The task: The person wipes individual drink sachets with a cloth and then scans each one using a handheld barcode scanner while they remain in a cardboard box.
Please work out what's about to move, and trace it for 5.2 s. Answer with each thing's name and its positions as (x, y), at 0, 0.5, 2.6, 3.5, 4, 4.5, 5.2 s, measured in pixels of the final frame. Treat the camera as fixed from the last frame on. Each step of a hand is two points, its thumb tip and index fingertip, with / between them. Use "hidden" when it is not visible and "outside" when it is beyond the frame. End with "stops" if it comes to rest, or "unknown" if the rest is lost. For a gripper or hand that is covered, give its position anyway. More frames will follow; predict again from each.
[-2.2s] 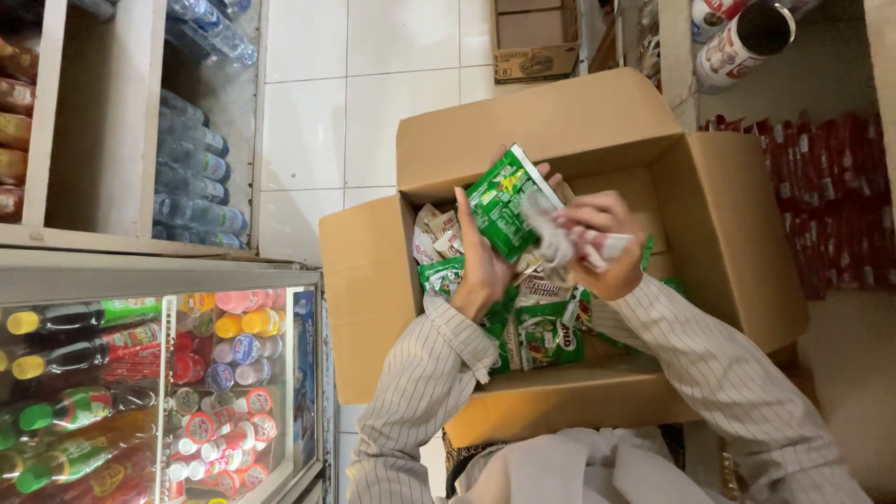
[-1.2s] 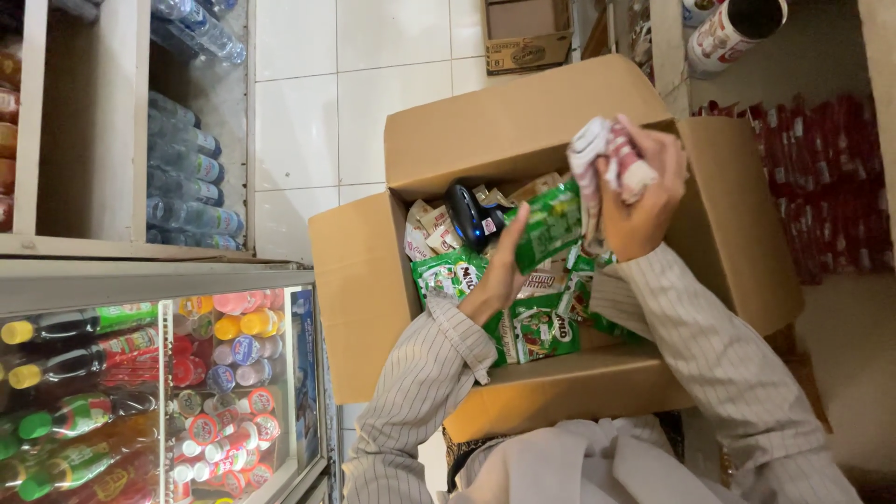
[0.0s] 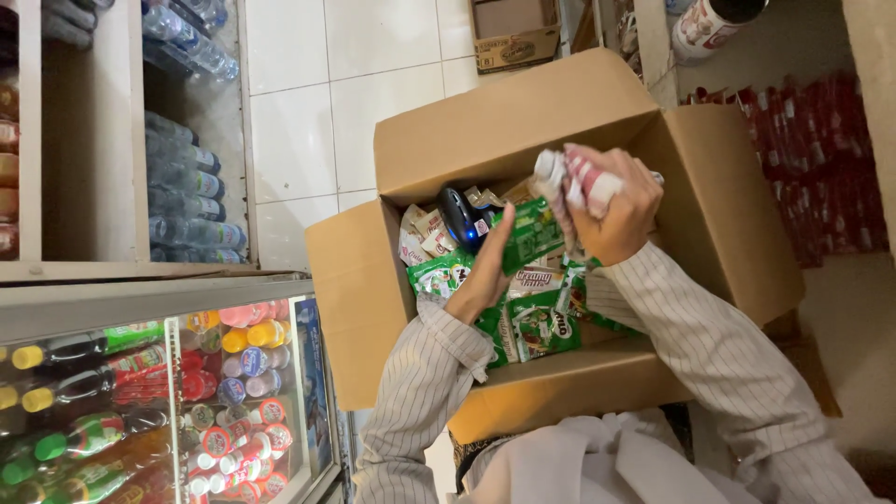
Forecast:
white cloth with red checks: (574, 182) (558, 228) (595, 281) (589, 284) (589, 284) (589, 284) (579, 306)
green Milo sachet: (526, 234) (474, 197) hidden outside outside hidden hidden
green Milo sachet: (629, 241) (629, 241) (629, 241) (629, 241) (629, 241) (629, 241) (597, 240)
left hand: (508, 207)/(549, 209) (408, 177)/(459, 136) (618, 296)/(628, 271) (614, 298)/(623, 272) (612, 295)/(621, 269) (601, 281)/(596, 231) (583, 269)/(570, 261)
right hand: (567, 179)/(573, 149) (544, 216)/(559, 203) unknown

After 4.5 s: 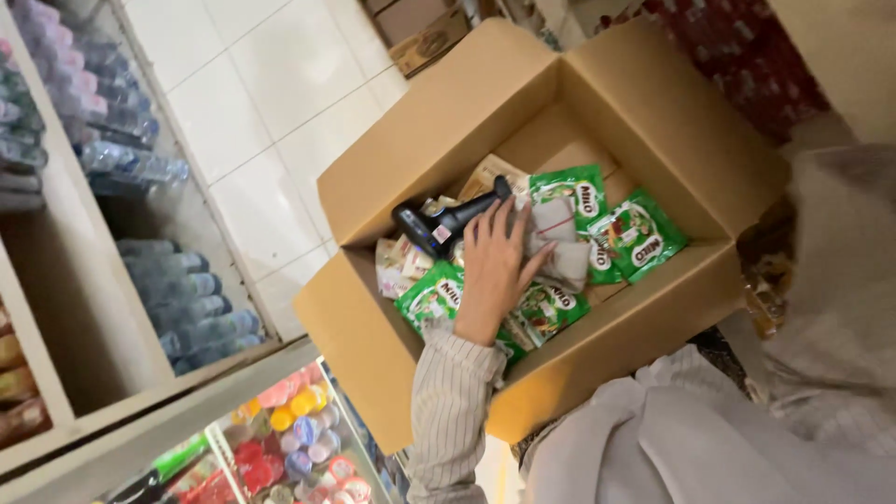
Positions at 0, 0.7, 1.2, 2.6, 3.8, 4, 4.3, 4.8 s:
white cloth with red checks: (554, 245) (547, 273) (522, 273) (484, 216) (448, 205) (448, 213) (462, 182) (464, 199)
green Milo sachet: (568, 196) (545, 199) (473, 171) (457, 177) (455, 164) (443, 173) (467, 255) (428, 209)
left hand: (550, 245)/(524, 202) (532, 239)/(520, 235) (418, 215)/(399, 193) (411, 232)/(440, 180) (390, 233)/(422, 188) (377, 243)/(412, 195) (409, 224)/(445, 185) (391, 218)/(423, 174)
right hand: (744, 161)/(711, 102) (560, 203)/(547, 181) (489, 154)/(486, 138) (444, 275)/(420, 226) (427, 252)/(403, 205) (432, 268)/(403, 235) (430, 219)/(421, 184) (446, 239)/(444, 192)

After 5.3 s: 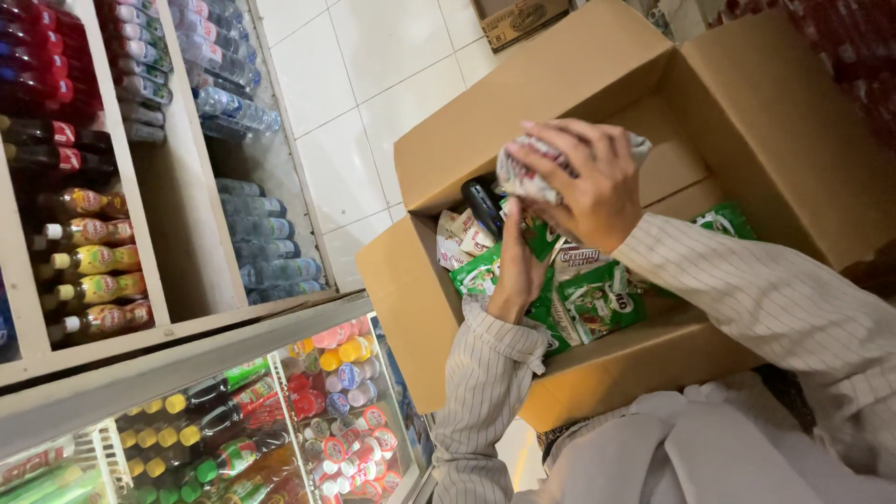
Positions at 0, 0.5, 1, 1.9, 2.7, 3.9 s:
white cloth with red checks: (546, 168) (540, 165) (568, 198) (567, 178) (554, 204) (577, 141)
green Milo sachet: (535, 235) (518, 218) (506, 191) hidden (538, 169) (542, 207)
left hand: (500, 203)/(532, 177) (481, 197)/(506, 155) (486, 189)/(450, 160) (487, 228)/(534, 185) (463, 225)/(533, 173) (513, 205)/(538, 177)
right hand: (514, 201)/(516, 150) (524, 207)/(517, 153) (542, 200)/(541, 187) (516, 229)/(505, 183) (504, 253)/(486, 215) (556, 153)/(565, 110)

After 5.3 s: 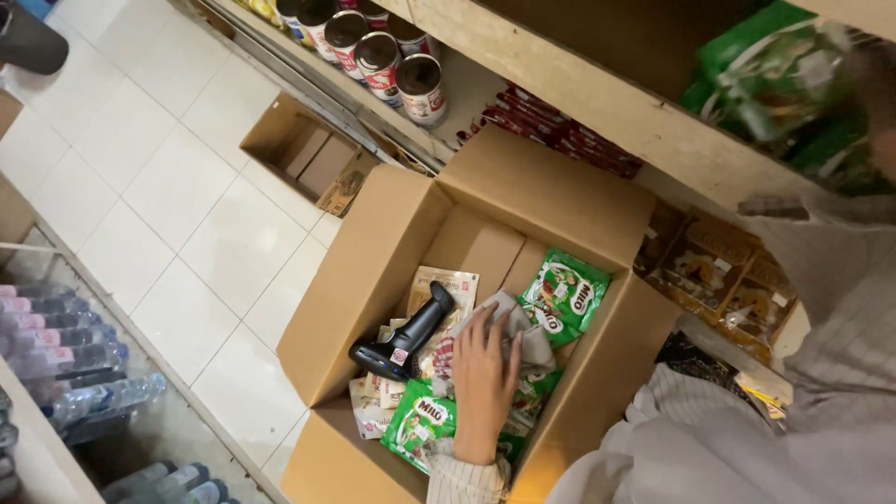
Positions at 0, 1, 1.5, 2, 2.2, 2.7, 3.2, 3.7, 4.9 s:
white cloth with red checks: (504, 336) (513, 338) (513, 338) (507, 350) (510, 357) (387, 369) (361, 356) (358, 355) (381, 363)
green Milo sachet: hidden (766, 85) (727, 88) hidden hidden hidden hidden hidden hidden
left hand: (516, 336)/(503, 313) (516, 335)/(500, 314) (504, 338)/(487, 316) (513, 382)/(481, 326) (485, 364)/(472, 332) (336, 394)/(334, 361) (332, 390)/(349, 360) (397, 376)/(297, 376) (366, 378)/(356, 375)

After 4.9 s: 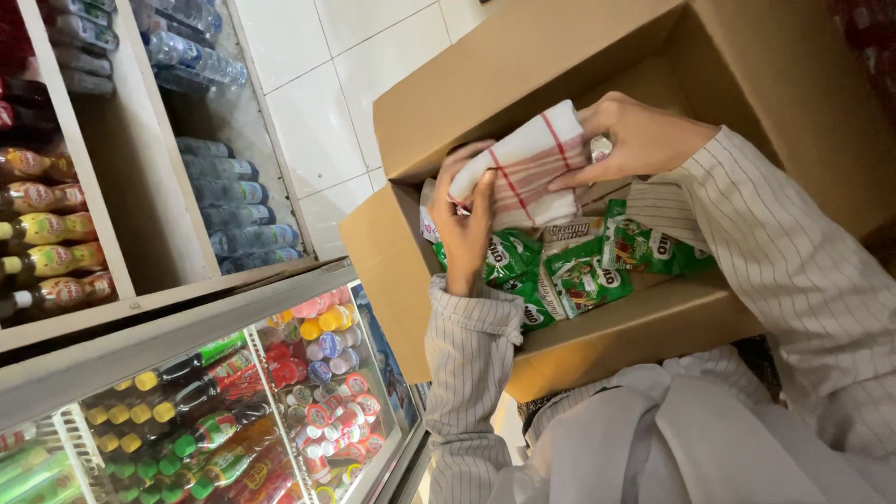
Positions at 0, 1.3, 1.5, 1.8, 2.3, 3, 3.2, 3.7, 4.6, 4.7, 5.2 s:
white cloth with red checks: (524, 168) (545, 167) (563, 113) (589, 95) (585, 96) (579, 82) (595, 67) (567, 112) (591, 101) stops
green Milo sachet: (501, 255) (501, 255) (501, 255) (501, 255) (519, 251) (502, 169) (495, 165) (495, 104) (535, 133) stops
left hand: (498, 173)/(489, 164) (499, 159)/(487, 151) (457, 163)/(472, 166) (480, 199)/(457, 185) (519, 238)/(489, 222) (474, 174)/(476, 173) (435, 166)/(456, 142) (497, 113)/(482, 95) (487, 113)/(491, 101) (485, 114)/(491, 103) (483, 111)/(498, 109)
right hand: (566, 193)/(562, 167) (560, 191)/(534, 163) (573, 128)/(564, 102) (610, 83)/(598, 71) (601, 94)/(600, 75) (596, 91)/(594, 66) (579, 77)/(582, 47) (557, 95)/(553, 91) (567, 96)/(573, 76) stops

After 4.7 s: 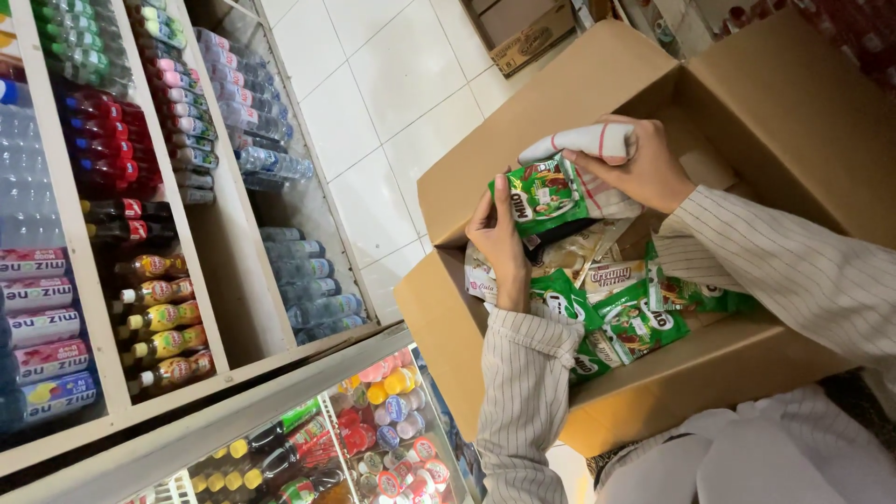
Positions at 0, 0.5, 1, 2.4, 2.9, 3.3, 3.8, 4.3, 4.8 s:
white cloth with red checks: (594, 161) (597, 159) (596, 157) (602, 157) (606, 151) (601, 155) (604, 155) (567, 185) (598, 187)
green Milo sachet: (542, 196) (544, 198) (546, 199) (549, 195) (550, 183) (542, 177) (548, 202) (527, 196) (539, 195)
left hand: (502, 183)/(507, 172) (499, 180)/(514, 176) (495, 183)/(514, 180) (494, 185)/(501, 180) (516, 182)/(504, 168) (547, 184)/(527, 168) (536, 187)/(536, 174) (509, 190)/(521, 164) (532, 210)/(576, 180)
right hand: (572, 159)/(574, 140) (576, 157)/(574, 145) (575, 156)/(572, 144) (580, 157)/(581, 144) (584, 147)/(582, 135) (578, 156)/(580, 140) (576, 179)/(571, 152) (562, 208)/(554, 170) (549, 235)/(540, 174)

